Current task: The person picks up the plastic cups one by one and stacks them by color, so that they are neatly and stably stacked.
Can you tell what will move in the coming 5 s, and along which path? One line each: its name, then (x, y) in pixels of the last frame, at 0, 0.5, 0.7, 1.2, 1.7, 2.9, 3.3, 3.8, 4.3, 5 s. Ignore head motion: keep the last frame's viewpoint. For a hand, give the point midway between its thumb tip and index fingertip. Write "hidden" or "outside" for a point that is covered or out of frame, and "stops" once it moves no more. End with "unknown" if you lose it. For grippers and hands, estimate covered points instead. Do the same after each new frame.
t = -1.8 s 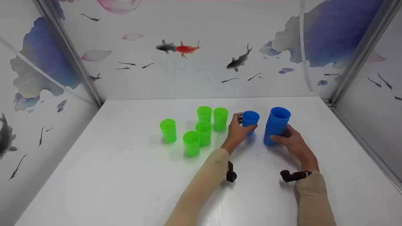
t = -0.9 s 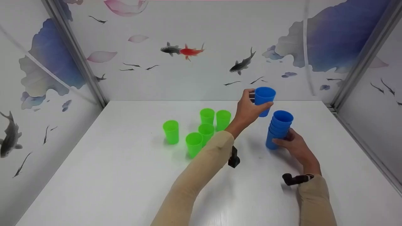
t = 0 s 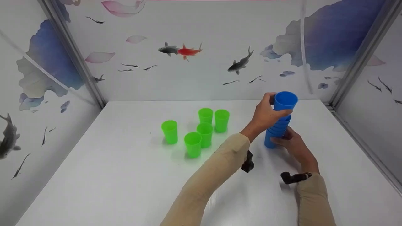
blue plastic cup: (284, 105) (280, 116) stops
left hand: (286, 103) (276, 103) (271, 98) (251, 108) (205, 114) (165, 123) (171, 124) (174, 123) stops

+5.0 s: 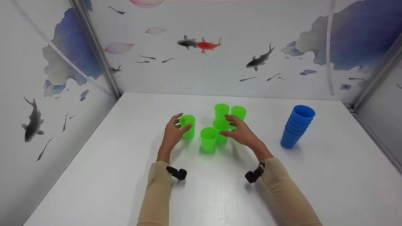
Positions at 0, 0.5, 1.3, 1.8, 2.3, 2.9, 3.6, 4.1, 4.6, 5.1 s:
green plastic cup: (221, 131) (221, 126) (205, 108) (191, 109) (188, 113) (187, 121) stops
right hand: (225, 124) (223, 119) (208, 102) (194, 102) (190, 107) (198, 112) (209, 128) (211, 130) (211, 134) (210, 130)

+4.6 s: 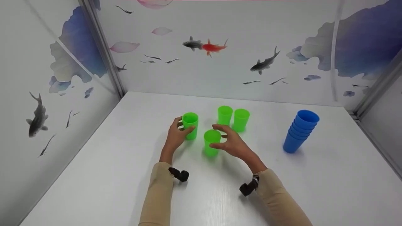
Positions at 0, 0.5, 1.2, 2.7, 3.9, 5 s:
green plastic cup: (212, 143) (212, 140) (203, 112) (190, 120) stops
right hand: (213, 136) (213, 132) (204, 108) (198, 108) (245, 110) (243, 114)

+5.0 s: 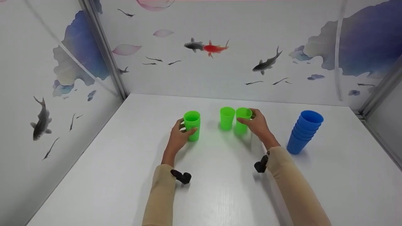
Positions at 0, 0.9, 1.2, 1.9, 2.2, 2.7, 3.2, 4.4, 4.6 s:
green plastic cup: (243, 120) (238, 101) (229, 98) (203, 100) (198, 103) (195, 108) (192, 118) stops
right hand: (246, 115) (239, 97) (230, 94) (205, 96) (201, 99) (198, 103) (199, 106) (230, 107) (230, 110)

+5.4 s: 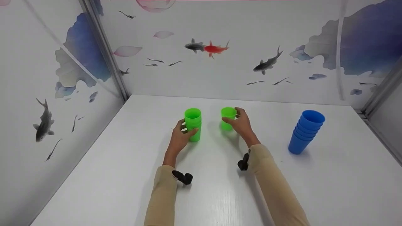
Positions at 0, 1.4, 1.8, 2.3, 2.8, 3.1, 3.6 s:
green plastic cup: (228, 119) (227, 100) (219, 98) (206, 99) (196, 103) (195, 106) (192, 114)
right hand: (232, 113) (226, 96) (217, 93) (205, 93) (198, 97) (197, 100) (196, 109)

